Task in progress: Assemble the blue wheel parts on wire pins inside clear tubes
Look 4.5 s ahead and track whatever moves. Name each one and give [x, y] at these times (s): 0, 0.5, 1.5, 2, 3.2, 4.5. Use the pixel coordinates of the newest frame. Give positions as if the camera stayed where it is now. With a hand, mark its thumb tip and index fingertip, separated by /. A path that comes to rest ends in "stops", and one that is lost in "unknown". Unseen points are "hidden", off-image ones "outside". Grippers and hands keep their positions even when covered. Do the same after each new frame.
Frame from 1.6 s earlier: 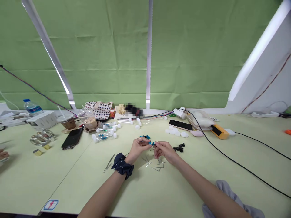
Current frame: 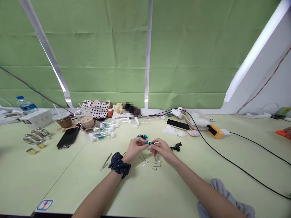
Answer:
right hand: [153, 144]/[153, 144] [154, 142]/[153, 138] [153, 143]/[152, 140] [151, 145]/[150, 148] [151, 147]/[149, 145] [151, 144]/[149, 148]

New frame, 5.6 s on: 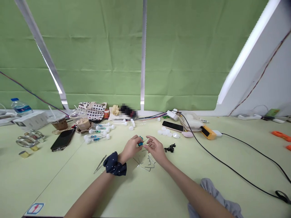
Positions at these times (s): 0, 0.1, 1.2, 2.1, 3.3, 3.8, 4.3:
blue wheel assembly on wire pin: [140, 144] [144, 145] [159, 134] [143, 147] [134, 147] stops
left hand: [142, 146]/[144, 144] [146, 146]/[148, 146] [140, 135]/[140, 131] [139, 151]/[138, 147] [132, 150]/[132, 146] unknown
right hand: [146, 145]/[147, 138] [150, 141]/[149, 139] [173, 129]/[167, 130] [154, 137]/[151, 141] [152, 142]/[153, 144] [163, 135]/[161, 131] [176, 136]/[174, 133]

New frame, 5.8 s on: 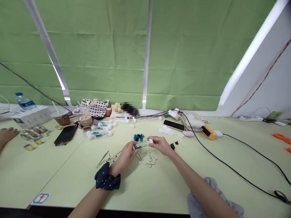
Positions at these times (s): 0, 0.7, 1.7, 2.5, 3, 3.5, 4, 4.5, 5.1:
blue wheel assembly on wire pin: [138, 148] [120, 133] hidden hidden hidden hidden hidden hidden hidden
clear plastic tube: [141, 146] [122, 133] hidden hidden hidden hidden hidden hidden hidden
white tube cap: [151, 141] [133, 129] hidden hidden hidden hidden hidden hidden hidden
bunch of long wire pins: [107, 159] [107, 159] [107, 159] [119, 156] [120, 147] [121, 140] [122, 134] [120, 137] [116, 140]
bunch of bent silver pins: [147, 160] [147, 160] [147, 160] [147, 160] [143, 161] [138, 155] [134, 150] [141, 155] [141, 155]
left hand: [138, 149]/[138, 145] [121, 135]/[121, 131] [101, 129]/[100, 125] [116, 169]/[118, 152] [123, 157]/[125, 145] [126, 142]/[128, 135] [133, 136]/[135, 132] [136, 133]/[138, 132] [131, 134]/[133, 133]
right hand: [150, 145]/[147, 140] [154, 137]/[151, 130] [159, 138]/[157, 138] [158, 136]/[162, 131] [137, 170]/[133, 152] [137, 157]/[131, 150] [135, 158]/[131, 153] [158, 128]/[157, 125] [160, 135]/[158, 130]

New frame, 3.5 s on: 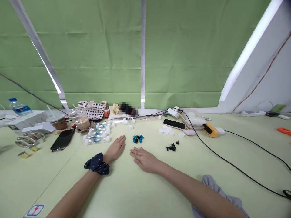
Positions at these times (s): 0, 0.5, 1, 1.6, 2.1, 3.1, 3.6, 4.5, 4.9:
bunch of long wire pins: [118, 145] [119, 138] [117, 141] [114, 143] stops
bunch of bent silver pins: [138, 158] [134, 153] [141, 158] stops
left hand: [125, 144]/[127, 137] [132, 138]/[134, 134] [134, 135]/[137, 134] [130, 137]/[132, 135] [130, 140]/[136, 136] [124, 137]/[126, 135] [132, 139]/[136, 137] [117, 131]/[119, 133] [114, 134]/[119, 132]
right hand: [136, 161]/[130, 153] [134, 162]/[130, 157] [158, 129]/[157, 125] [160, 135]/[158, 131] [169, 135]/[166, 130] [164, 136]/[162, 131] [154, 139]/[152, 139] [134, 152]/[133, 152] [118, 151]/[119, 149]

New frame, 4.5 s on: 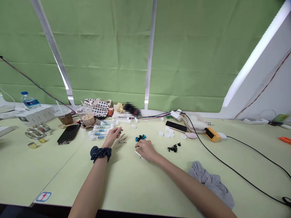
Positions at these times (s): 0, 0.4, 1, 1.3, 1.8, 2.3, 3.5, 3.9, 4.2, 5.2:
small blue wheel part: hidden [120, 130] [131, 138] [134, 141] [136, 142] [134, 137] stops
wire pin with black tip: hidden hidden [138, 136] [138, 137] [139, 137] [134, 131] [134, 133] stops
left hand: [121, 128]/[123, 131] [119, 130]/[123, 129] [131, 141]/[133, 137] [134, 144]/[138, 139] [137, 145]/[140, 142] [133, 136]/[135, 133] [134, 137]/[135, 135] stops
right hand: [137, 149]/[136, 149] [121, 148]/[122, 146] [142, 136]/[139, 136] [142, 138]/[139, 139] [143, 139]/[135, 136] [146, 148]/[145, 149] [151, 152]/[148, 152] [151, 155]/[147, 156] [152, 155]/[147, 156] [150, 150]/[146, 152]

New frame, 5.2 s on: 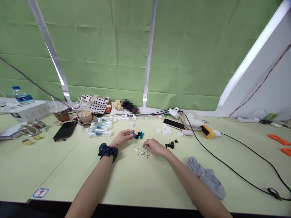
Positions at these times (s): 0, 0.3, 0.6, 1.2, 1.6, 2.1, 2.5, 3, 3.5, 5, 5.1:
small blue wheel part: [134, 134] [138, 136] [137, 137] [136, 138] [139, 138] [141, 139] [141, 139] [141, 137] [140, 136] [132, 134] [132, 135]
wire pin with black tip: [134, 130] [139, 129] [139, 134] [140, 138] [140, 135] [140, 132] [141, 132] [142, 132] [138, 131] [130, 131] [131, 131]
left hand: [133, 135]/[135, 132] [136, 138]/[140, 134] [139, 140]/[140, 136] [141, 141]/[143, 137] [143, 141]/[145, 140] [143, 141]/[146, 139] [143, 141]/[146, 140] [143, 140]/[145, 141] [140, 137]/[143, 136] [131, 134]/[135, 134] [132, 135]/[135, 134]
right hand: [148, 147]/[144, 149] [147, 138]/[143, 137] [146, 139]/[142, 138] [146, 139]/[141, 137] [146, 139]/[141, 138] [146, 139]/[142, 139] [146, 139]/[142, 139] [145, 139]/[142, 139] [144, 142]/[140, 142] [140, 145]/[138, 148] [140, 145]/[137, 147]

